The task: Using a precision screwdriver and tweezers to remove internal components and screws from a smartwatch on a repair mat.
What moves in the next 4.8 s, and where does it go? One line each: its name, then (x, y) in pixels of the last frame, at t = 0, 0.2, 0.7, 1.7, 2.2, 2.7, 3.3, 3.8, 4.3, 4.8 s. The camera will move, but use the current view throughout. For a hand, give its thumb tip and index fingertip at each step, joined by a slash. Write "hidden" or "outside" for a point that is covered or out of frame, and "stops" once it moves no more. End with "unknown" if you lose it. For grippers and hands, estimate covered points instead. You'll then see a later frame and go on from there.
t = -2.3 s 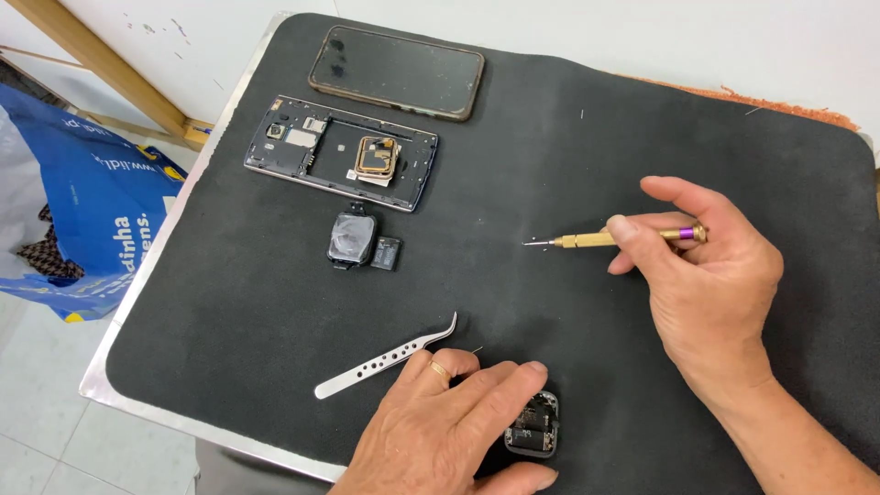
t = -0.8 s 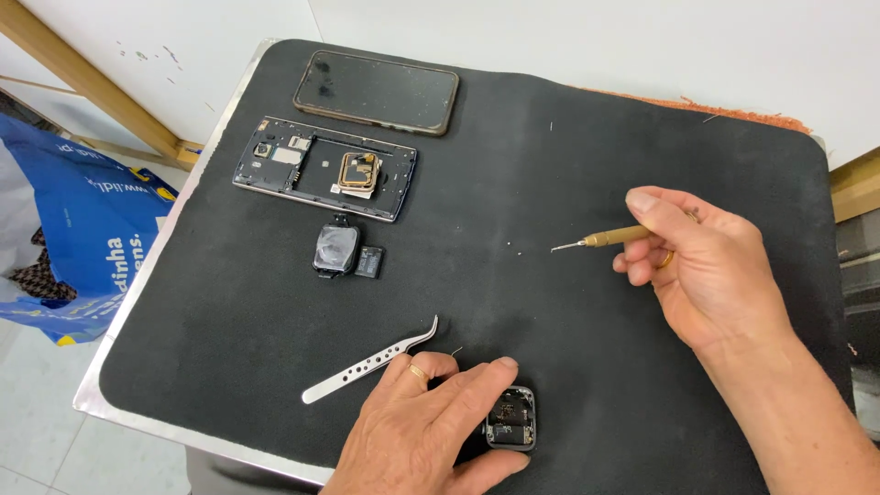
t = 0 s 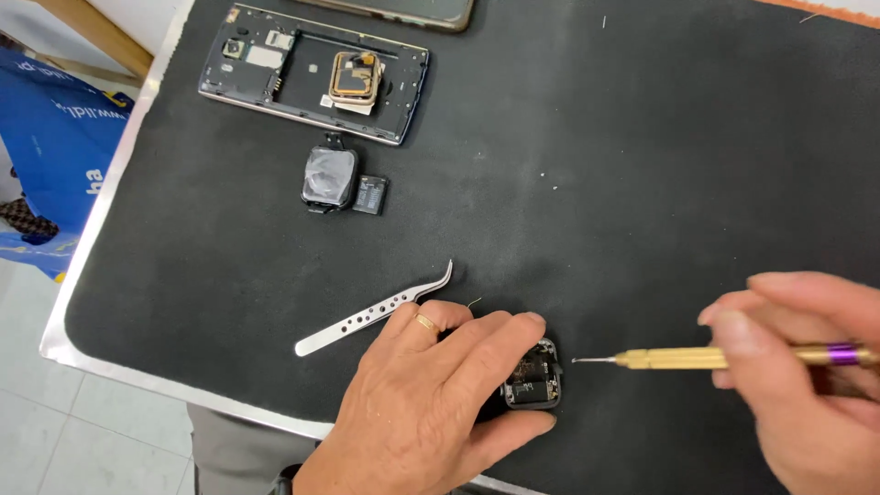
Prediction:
gold precision screwdriver with purple band: (715, 357) (689, 360) (674, 358) (668, 355) (667, 355) (667, 357) (671, 346) (669, 315) (662, 315) (659, 312)
curved silver tweezers: (375, 312) (375, 312) (375, 312) (375, 312) (375, 312) (375, 312) (375, 312) (402, 307) (456, 445) (486, 393)
tiny screw: (575, 360) (560, 364) (555, 353) hidden hidden hidden hidden hidden hidden hidden
left hand: (549, 407)/(531, 341) (554, 409)/(533, 328) (557, 411)/(524, 318) (557, 408)/(523, 316) (554, 407)/(523, 314) (555, 406)/(523, 316) (556, 411)/(531, 325) (396, 324)/(405, 280) (431, 483)/(456, 407) (479, 391)/(476, 395)
right hand: (737, 309)/(762, 280) (698, 323)/(715, 287) (680, 327)/(711, 282) (669, 325)/(688, 284) (672, 329)/(675, 274) (671, 335)/(660, 274) (663, 307)/(694, 269) (671, 255)/(676, 229) (662, 256)/(665, 237) (660, 255)/(665, 234)

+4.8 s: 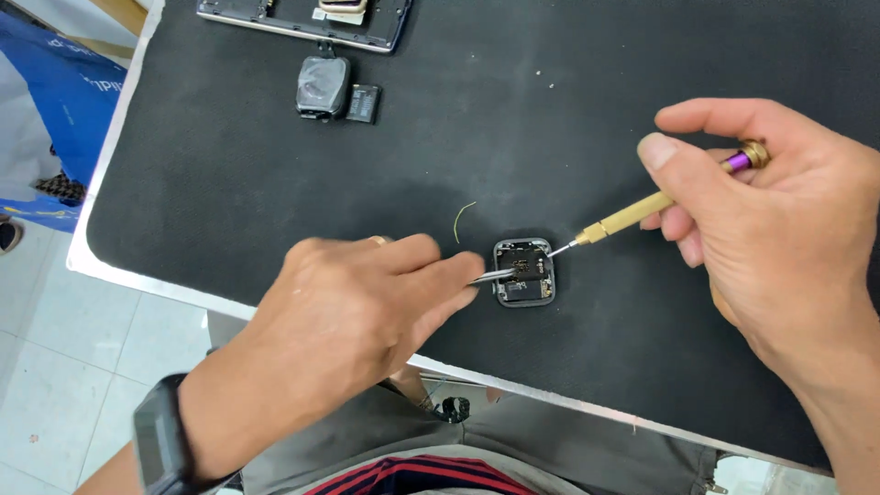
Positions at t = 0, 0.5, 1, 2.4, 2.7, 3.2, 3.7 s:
gold precision screwdriver with purple band: (655, 203) (662, 199) (665, 206) (660, 200) (665, 209) (670, 227) (667, 225)
curved silver tweezers: (470, 281) (494, 254) (500, 250) stops
left hand: (464, 283)/(460, 283) (476, 257)/(486, 247) (468, 248)/(485, 251) (475, 246)/(482, 248) (471, 248)/(485, 246) (469, 247)/(480, 254) (466, 245)/(477, 252)
right hand: (654, 139)/(660, 119) (667, 129)/(669, 112) (673, 138)/(689, 115) (657, 133)/(668, 118) (664, 144)/(688, 117) (664, 169)/(692, 133) (658, 170)/(690, 132)

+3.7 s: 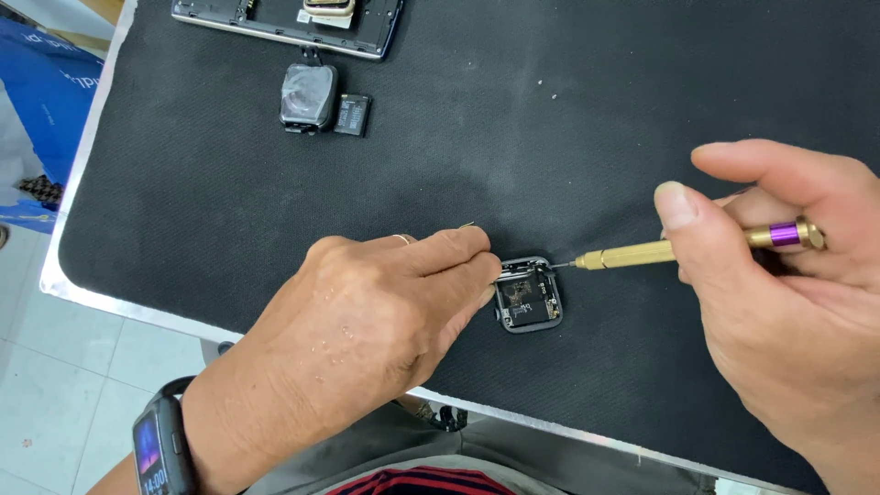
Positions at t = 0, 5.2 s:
curved silver tweezers: (500, 275) (409, 253)
left hand: (467, 273)/(479, 280) (540, 328)/(513, 269)

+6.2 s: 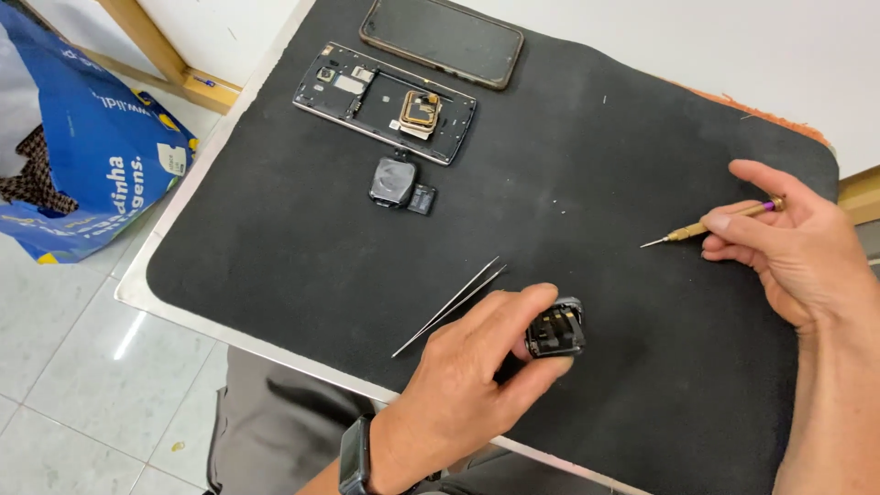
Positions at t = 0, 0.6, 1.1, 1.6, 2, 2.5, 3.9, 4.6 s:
left hand: (556, 352)/(560, 308) (563, 365)/(519, 320) (532, 355)/(564, 289) (556, 351)/(545, 313) (565, 352)/(539, 312) (558, 350)/(531, 315) (547, 343)/(520, 315) (548, 332)/(518, 312)
right hand: (713, 218)/(732, 168) (705, 214)/(726, 167) (707, 224)/(720, 164) (701, 221)/(717, 176) (707, 218)/(726, 176) stops

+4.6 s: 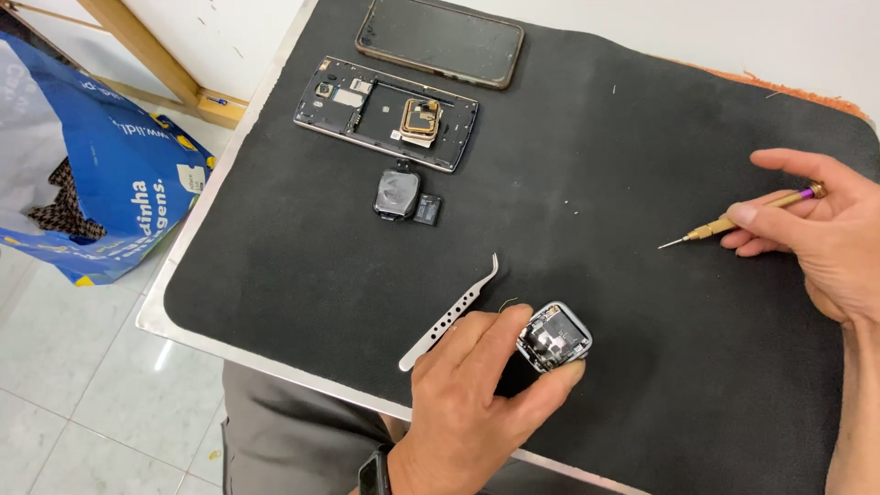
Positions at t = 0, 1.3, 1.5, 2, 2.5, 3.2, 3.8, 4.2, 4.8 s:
gold precision screwdriver with purple band: (740, 219) (739, 219) (740, 220) (686, 200) (662, 199) (650, 201) (665, 203) (663, 221) (664, 220)
tiny screw: (567, 202) (567, 202) (567, 202) (567, 202) (567, 202) (567, 204) (579, 206) (576, 235) (577, 233)
left hand: (562, 341)/(529, 323) (557, 340)/(533, 326) (556, 341)/(533, 325) (564, 340)/(528, 316) (571, 341)/(533, 314) (572, 341)/(534, 313) (574, 353)/(534, 305) (584, 263)/(574, 240) (582, 239)/(592, 243)
right hand: (735, 207)/(752, 158) (732, 210)/(749, 161) (733, 210)/(751, 159) (698, 180)/(722, 154) (662, 183)/(691, 153) (650, 186)/(672, 163) (673, 185)/(685, 166) (683, 202)/(688, 166) (684, 205)/(694, 162)

